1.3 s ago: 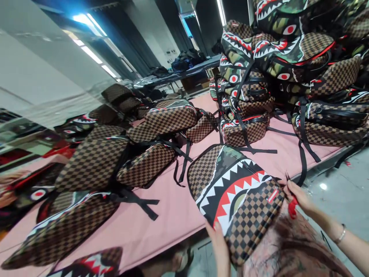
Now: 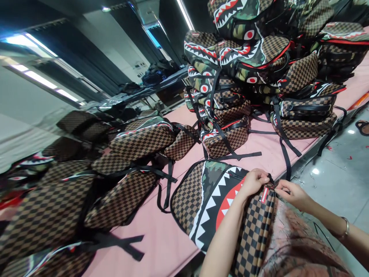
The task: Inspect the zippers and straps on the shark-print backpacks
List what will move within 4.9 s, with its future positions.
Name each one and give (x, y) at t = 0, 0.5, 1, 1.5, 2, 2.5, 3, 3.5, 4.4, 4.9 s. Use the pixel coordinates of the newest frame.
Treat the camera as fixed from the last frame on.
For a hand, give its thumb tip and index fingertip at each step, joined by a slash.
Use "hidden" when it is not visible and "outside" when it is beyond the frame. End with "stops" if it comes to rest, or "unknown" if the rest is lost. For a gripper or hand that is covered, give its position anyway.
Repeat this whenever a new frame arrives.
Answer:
checkered shark-print backpack: (219, 212) (221, 214) (221, 216) (225, 211) (226, 211) (225, 210) (228, 209) (230, 207) (224, 209) (224, 208)
black thread snips with red tassel: (279, 189) (280, 206) (276, 206) (276, 180) (271, 184) (264, 194) (271, 183) (264, 194) (270, 188) (267, 190)
left hand: (267, 178)/(267, 180) (259, 207)/(263, 200) (256, 204)/(261, 203) (275, 242)/(277, 224) (260, 233)/(263, 230) (254, 231)/(258, 230) (262, 232)/(253, 208) (266, 231)/(253, 210) (250, 207)/(256, 209) (254, 204)/(258, 205)
right hand: (276, 189)/(278, 193) (283, 211)/(278, 205) (275, 208)/(270, 206) (278, 178)/(272, 177) (272, 180)/(268, 182) (267, 191)/(262, 194) (274, 179)/(269, 179) (267, 190)/(263, 192) (270, 186)/(272, 186) (267, 189)/(269, 190)

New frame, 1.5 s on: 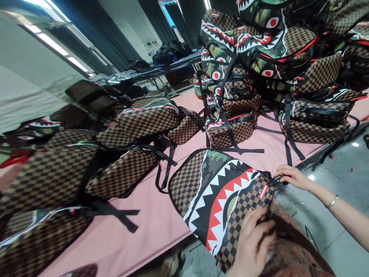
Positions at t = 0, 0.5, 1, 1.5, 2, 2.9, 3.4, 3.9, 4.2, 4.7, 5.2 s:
checkered shark-print backpack: (220, 202) (221, 202) (221, 201) (223, 200) (225, 199) (219, 200) (220, 199) (220, 200) (221, 200) (220, 201) (226, 208)
black thread snips with red tassel: (277, 180) (272, 183) (263, 191) (271, 182) (264, 191) (270, 186) (266, 189) (264, 191) (260, 196) (260, 203) (237, 166)
left hand: (270, 240)/(274, 223) (255, 229)/(259, 226) (249, 226)/(254, 225) (256, 228)/(250, 204) (259, 228)/(250, 206) (248, 202)/(253, 205) (251, 199)/(256, 201) (251, 199)/(256, 202) (252, 199)/(256, 201) (238, 205)/(242, 210) (191, 203)/(191, 200)
right hand: (280, 178)/(274, 177) (273, 179)/(268, 180) (267, 189)/(262, 191) (275, 178)/(270, 178) (267, 188)/(263, 189) (270, 184)/(272, 185) (267, 188)/(269, 189) (266, 190)/(267, 191) (261, 195)/(262, 197) (259, 200)/(263, 201) (237, 166)/(238, 165)

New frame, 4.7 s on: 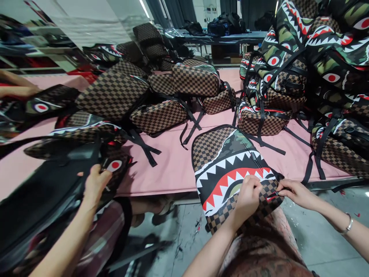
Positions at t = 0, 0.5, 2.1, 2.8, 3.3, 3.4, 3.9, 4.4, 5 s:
checkered shark-print backpack: (233, 177) (236, 184) (238, 187) (234, 184) (255, 176) (257, 180) (252, 187) (254, 193) (254, 195)
black thread snips with red tassel: (277, 194) (264, 153) (258, 157) (287, 178) (322, 160) (307, 164) (254, 208) (247, 228) (243, 234)
left hand: (258, 186)/(260, 191) (217, 164)/(216, 162) (186, 197)/(184, 188) (192, 208)/(190, 201) unknown
right hand: (278, 191)/(279, 194) (265, 154)/(264, 153) (256, 160)/(258, 157) (278, 174)/(279, 182) (305, 159)/(296, 154) (296, 171)/(285, 161) (248, 211)/(247, 208) (253, 230)/(247, 225) (252, 234)/(246, 228)

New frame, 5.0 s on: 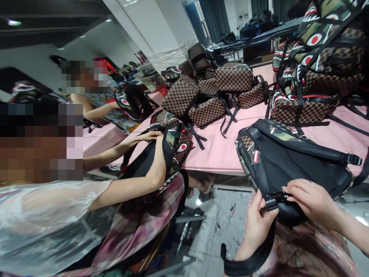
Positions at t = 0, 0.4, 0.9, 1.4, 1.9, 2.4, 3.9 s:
black thread snips with red tassel: (281, 195) (281, 195) (279, 193) (279, 194) (281, 188) (254, 168) (261, 183)
left hand: (280, 211)/(270, 186) (280, 211)/(274, 186) (282, 211)/(276, 188) (284, 209)/(279, 189) (278, 210)/(271, 191) (260, 197)/(250, 186) (253, 192)/(254, 191)
right hand: (290, 196)/(283, 192) (292, 193)/(286, 193) (287, 193)/(281, 191) (287, 193)/(282, 192) (284, 187)/(281, 188) (254, 171)/(255, 172) (270, 184)/(262, 179)

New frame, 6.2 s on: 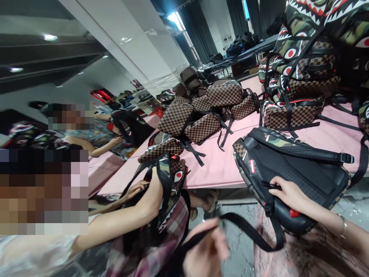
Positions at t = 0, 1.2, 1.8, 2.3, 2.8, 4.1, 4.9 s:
checkered shark-print backpack: hidden (289, 170) (288, 171) (288, 169) (287, 170) (275, 170) (278, 168)
black thread snips with red tassel: (272, 186) (306, 189) (298, 184) (292, 198) (301, 186) (257, 181) (256, 179)
right hand: (274, 189)/(273, 187) (299, 193)/(294, 189) (296, 190)/(290, 183) (299, 198)/(290, 196) (302, 189)/(296, 185) (261, 183)/(259, 177) (260, 182)/(258, 177)

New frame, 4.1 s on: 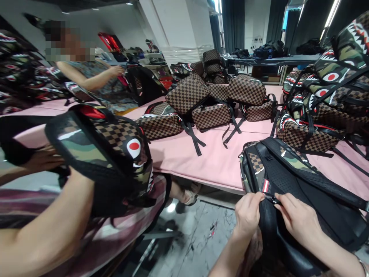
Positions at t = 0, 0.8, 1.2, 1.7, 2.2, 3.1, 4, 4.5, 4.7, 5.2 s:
checkered shark-print backpack: (300, 196) (302, 194) (302, 198) (306, 201) (297, 198) (298, 197) (298, 195) (288, 192) (288, 190) (284, 191)
black thread snips with red tassel: (272, 200) (272, 198) (287, 191) (268, 178) (277, 177) hidden (277, 189) (273, 184) (275, 182) (264, 175)
left hand: (260, 200)/(266, 195) (254, 198)/(259, 198) (252, 192)/(257, 192) (269, 204)/(265, 191) (262, 200)/(261, 190) (265, 200)/(263, 188) (264, 200)/(263, 190) (259, 200)/(260, 190) (257, 199)/(257, 190) (254, 202)/(256, 192)
right hand: (279, 205)/(274, 197) (277, 204)/(273, 196) (284, 190)/(280, 187) (266, 179)/(266, 184) (269, 175)/(269, 180) unknown

